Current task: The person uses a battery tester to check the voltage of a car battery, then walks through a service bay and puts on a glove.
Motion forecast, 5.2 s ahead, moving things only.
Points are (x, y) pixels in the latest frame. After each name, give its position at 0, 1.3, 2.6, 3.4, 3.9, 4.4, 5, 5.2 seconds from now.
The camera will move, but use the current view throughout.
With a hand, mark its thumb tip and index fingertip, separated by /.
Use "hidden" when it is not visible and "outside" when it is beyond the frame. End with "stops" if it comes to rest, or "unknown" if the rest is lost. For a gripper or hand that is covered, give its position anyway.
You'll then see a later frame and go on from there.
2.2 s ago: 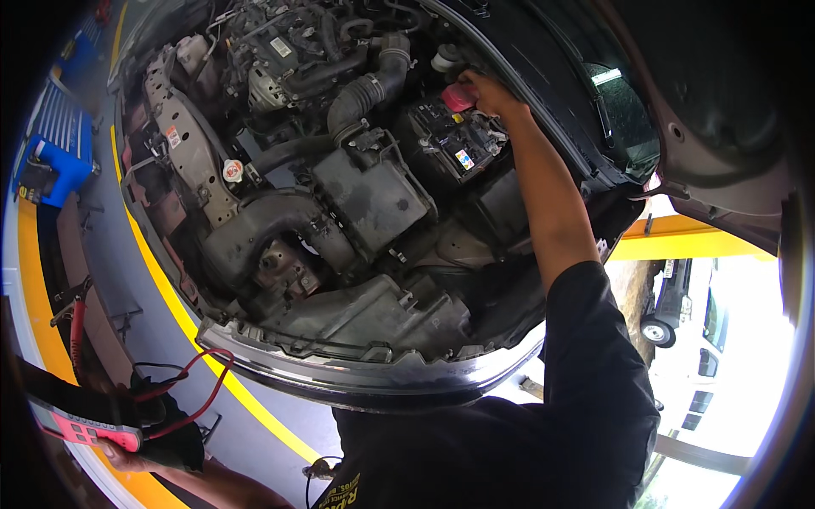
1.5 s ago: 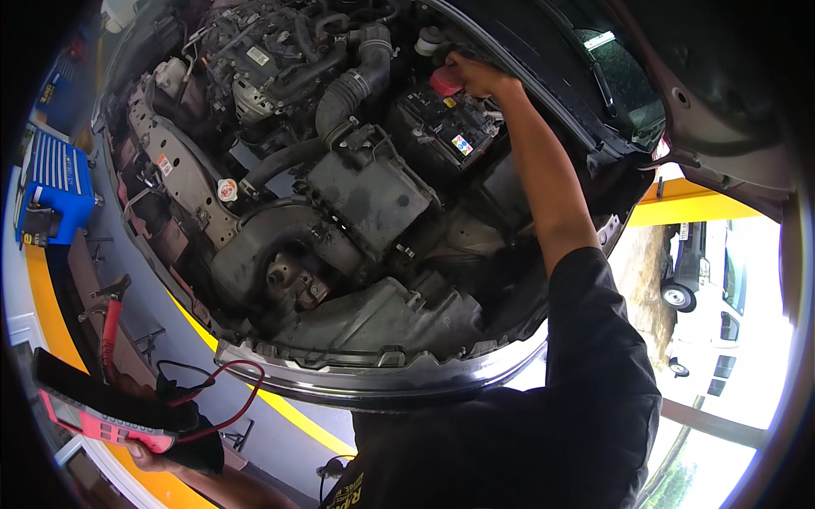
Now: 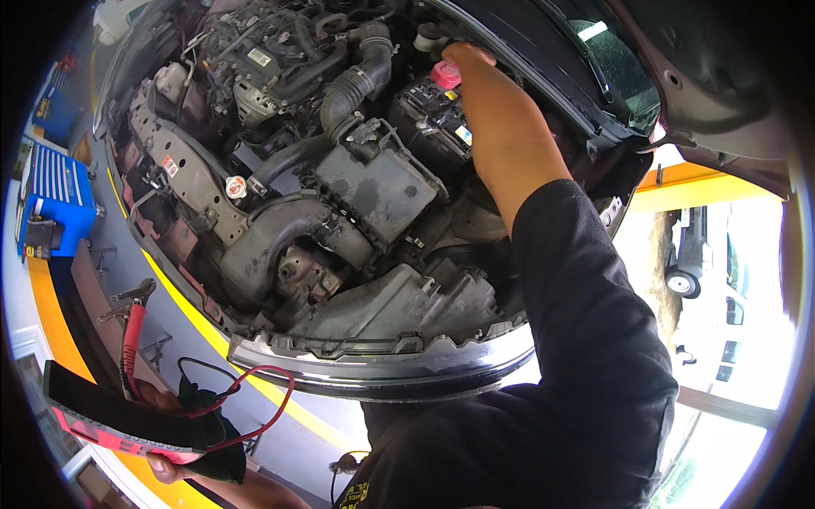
red and black battery tester: (127, 420) (144, 275) (440, 181) (452, 221) stops
dark green cloth: (216, 445) (212, 400) (396, 231) (430, 160) (541, 157) (529, 158) stops
red battery terminal cover: (446, 74) (456, 74) (443, 78) (461, 73) (461, 73) (469, 70) (445, 81) (446, 80)
red tester clamp: (134, 324) (198, 211) hidden hidden hidden hidden hidden hidden
left hand: (156, 470)/(128, 395) (177, 328)/(163, 282) (430, 185)/(393, 167) (439, 85)/(437, 106) (439, 83)/(425, 69) (459, 80)/(439, 52) (455, 77)/(447, 49) (455, 73)/(451, 49)
right hand: (448, 55)/(458, 53) (447, 60)/(458, 59) (443, 58)/(458, 58) (458, 145)/(451, 138) (552, 198)/(550, 178) (522, 153)/(516, 143) (466, 90)/(466, 72) (470, 91)/(464, 76)

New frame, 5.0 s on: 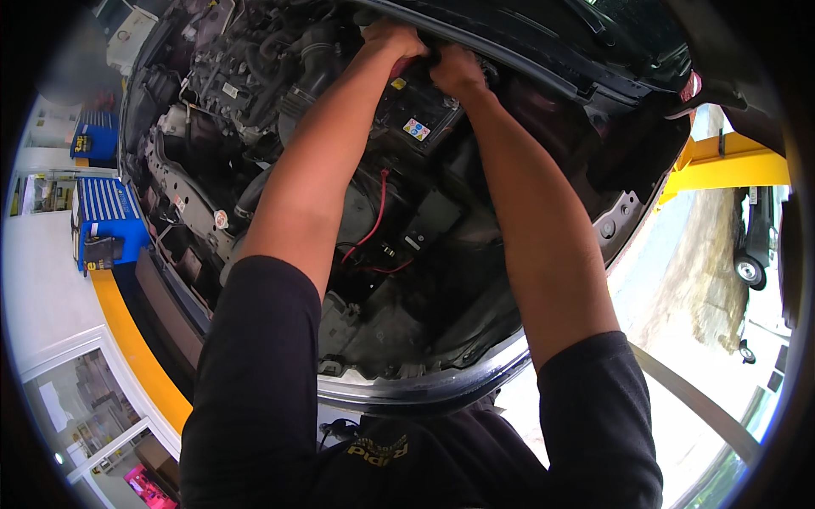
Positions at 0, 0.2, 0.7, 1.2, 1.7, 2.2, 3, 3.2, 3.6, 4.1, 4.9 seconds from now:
red battery terminal cover: (401, 64) (402, 63) (395, 65) (389, 64) (393, 62) (396, 62) (389, 64) (391, 50) (400, 38) (410, 41) (407, 50)
left hand: (423, 53)/(410, 23) (422, 48)/(413, 22) (415, 51)/(407, 17) (407, 49)/(400, 24) (413, 40)/(411, 12) (415, 48)/(412, 6) (425, 53)/(416, 34) (421, 47)/(412, 35) (363, 5)/(373, 4) (403, 10)/(390, 7) (387, 50)/(399, 38)
right hand: (433, 67)/(433, 44) (441, 65)/(434, 49) (441, 65)/(430, 45) (432, 66)/(423, 45) (438, 67)/(429, 46) (438, 66)/(434, 48) (436, 66)/(432, 48) (435, 66)/(430, 47) (435, 67)/(428, 44) (466, 131)/(476, 89) (465, 214)/(438, 196)

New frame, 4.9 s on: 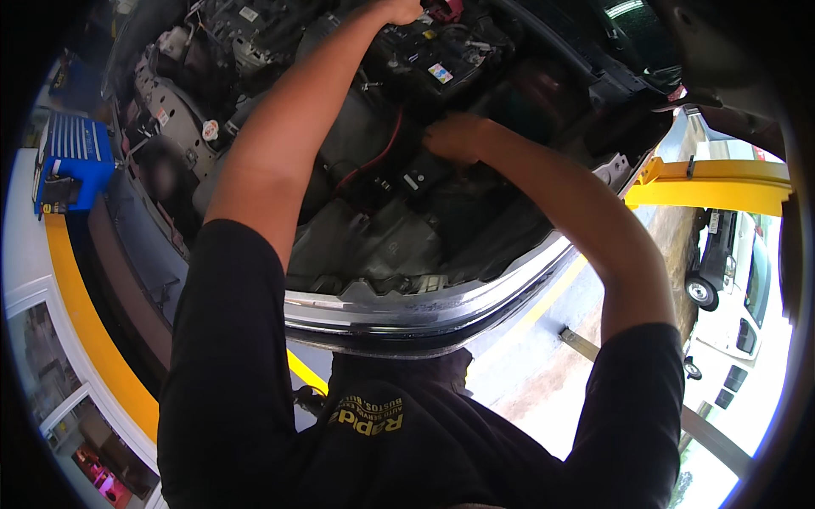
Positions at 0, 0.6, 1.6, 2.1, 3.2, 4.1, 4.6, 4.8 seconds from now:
red and black battery tester: (427, 167) (427, 167) hidden hidden (390, 42) (336, 49) (358, 62) (352, 65)
red tester clamp: hidden hidden hidden hidden hidden (446, 31) (425, 46) (417, 51)
left hand: (421, 7)/(433, 0) (396, 90)/(402, 74) unknown
right hand: (461, 166)/(435, 147) (492, 143)/(433, 93) (356, 114)/(350, 75) (248, 174)/(265, 130) (438, 95)/(402, 39) (468, 26)/(452, 25) (416, 85)/(400, 43) (413, 93)/(392, 62)

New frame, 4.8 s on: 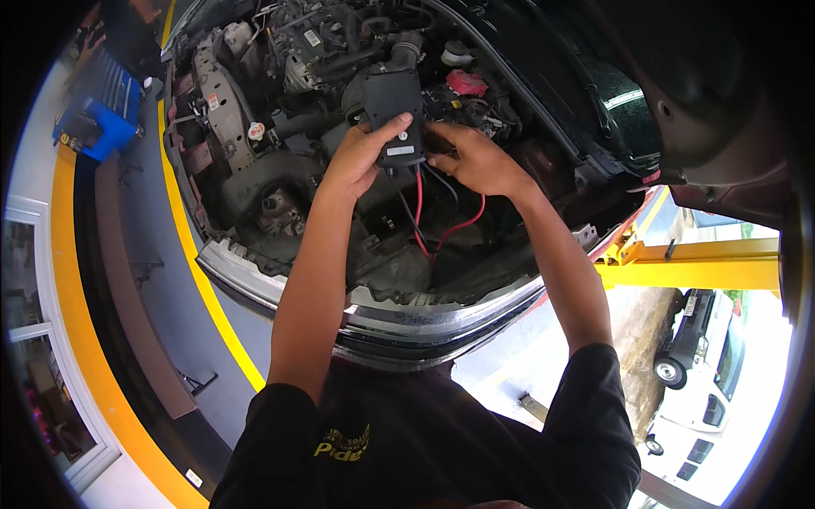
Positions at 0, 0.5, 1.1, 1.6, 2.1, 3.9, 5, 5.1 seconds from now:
red and black battery tester: (395, 117) (389, 112) (368, 98) (368, 99) (364, 98) (361, 96) (370, 95) (369, 95)
red tester clamp: (448, 121) (430, 127) (453, 95) (449, 111) hidden (468, 94) stops
left hand: (408, 119)/(409, 125) (404, 114)/(406, 118) (377, 94)/(382, 93) (362, 89)/(382, 91) (358, 89)/(379, 90) (353, 88)/(375, 87) (363, 89)/(384, 90) (363, 88)/(384, 89)
right hand: (438, 152)/(429, 124) (431, 136)/(429, 121) (452, 100)/(455, 93) (447, 113)/(452, 95) (430, 105)/(441, 89) (471, 99)/(475, 99) stops

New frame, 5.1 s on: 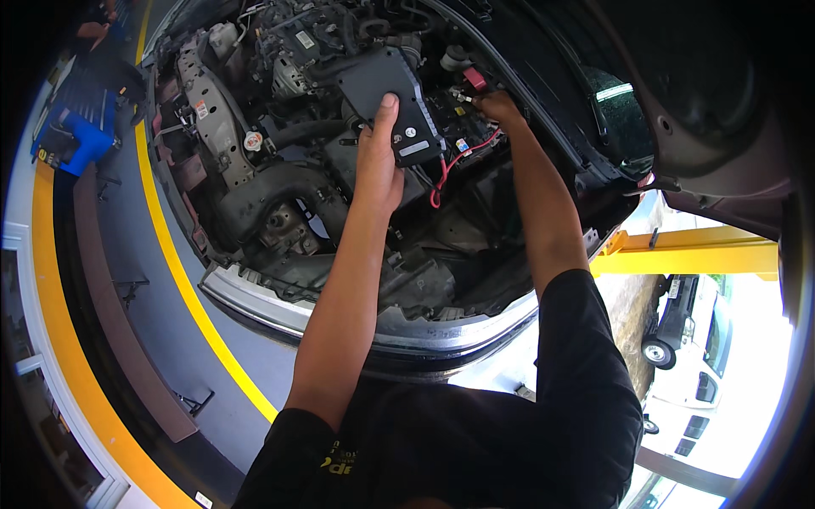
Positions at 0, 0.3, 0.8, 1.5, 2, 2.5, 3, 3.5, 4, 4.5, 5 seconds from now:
red and black battery tester: (390, 106) (385, 108) (462, 155) (385, 103) (396, 97) (410, 108) (428, 114) (429, 112) (431, 112) (423, 108) (429, 110)
black tester clamp: hidden hidden hidden (523, 150) (511, 141) (505, 136) (504, 116) (501, 114) (506, 117) (512, 121) (512, 121)
left hand: (387, 98)/(403, 99) (382, 98)/(402, 99) (466, 160)/(460, 159) (379, 101)/(384, 99) (423, 113)/(388, 103) (404, 110)/(417, 101) (437, 127)/(415, 111) (438, 128)/(415, 110) (433, 124)/(424, 109) (426, 125)/(412, 100) (427, 127)/(415, 103)
right hand: (471, 99)/(475, 105) (478, 96)/(490, 93) (405, 79)/(387, 103) (514, 148)/(510, 149) (507, 152)/(512, 148) (512, 148)/(514, 143) (512, 139)/(512, 134) (503, 139)/(501, 136) (470, 103)/(459, 92) (440, 130)/(428, 103) (443, 125)/(435, 103)

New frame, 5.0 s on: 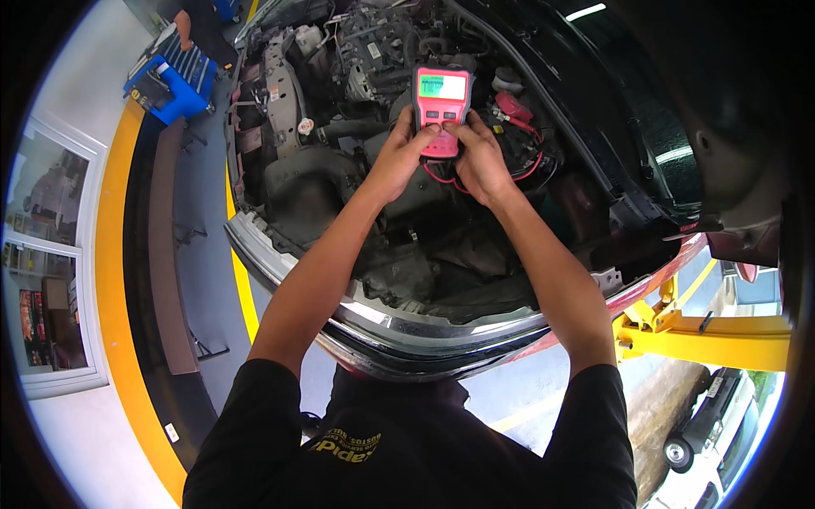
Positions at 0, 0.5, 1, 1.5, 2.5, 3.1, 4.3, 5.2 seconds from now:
red and black battery tester: (442, 111) (442, 114) (436, 115) (438, 113) (445, 114) (441, 117) (447, 121) (435, 126)
left hand: (435, 125)/(434, 105) (436, 128)/(435, 110) (428, 118)/(430, 105) (431, 117)/(432, 106) (433, 128)/(434, 111) (433, 130)/(435, 114) (438, 127)/(433, 112) (421, 132)/(421, 123)
right hand: (451, 124)/(449, 105) (452, 125)/(449, 106) (448, 125)/(445, 105) (449, 118)/(445, 104) (451, 118)/(444, 106) (449, 120)/(444, 108) (449, 128)/(447, 115) (436, 130)/(432, 117)

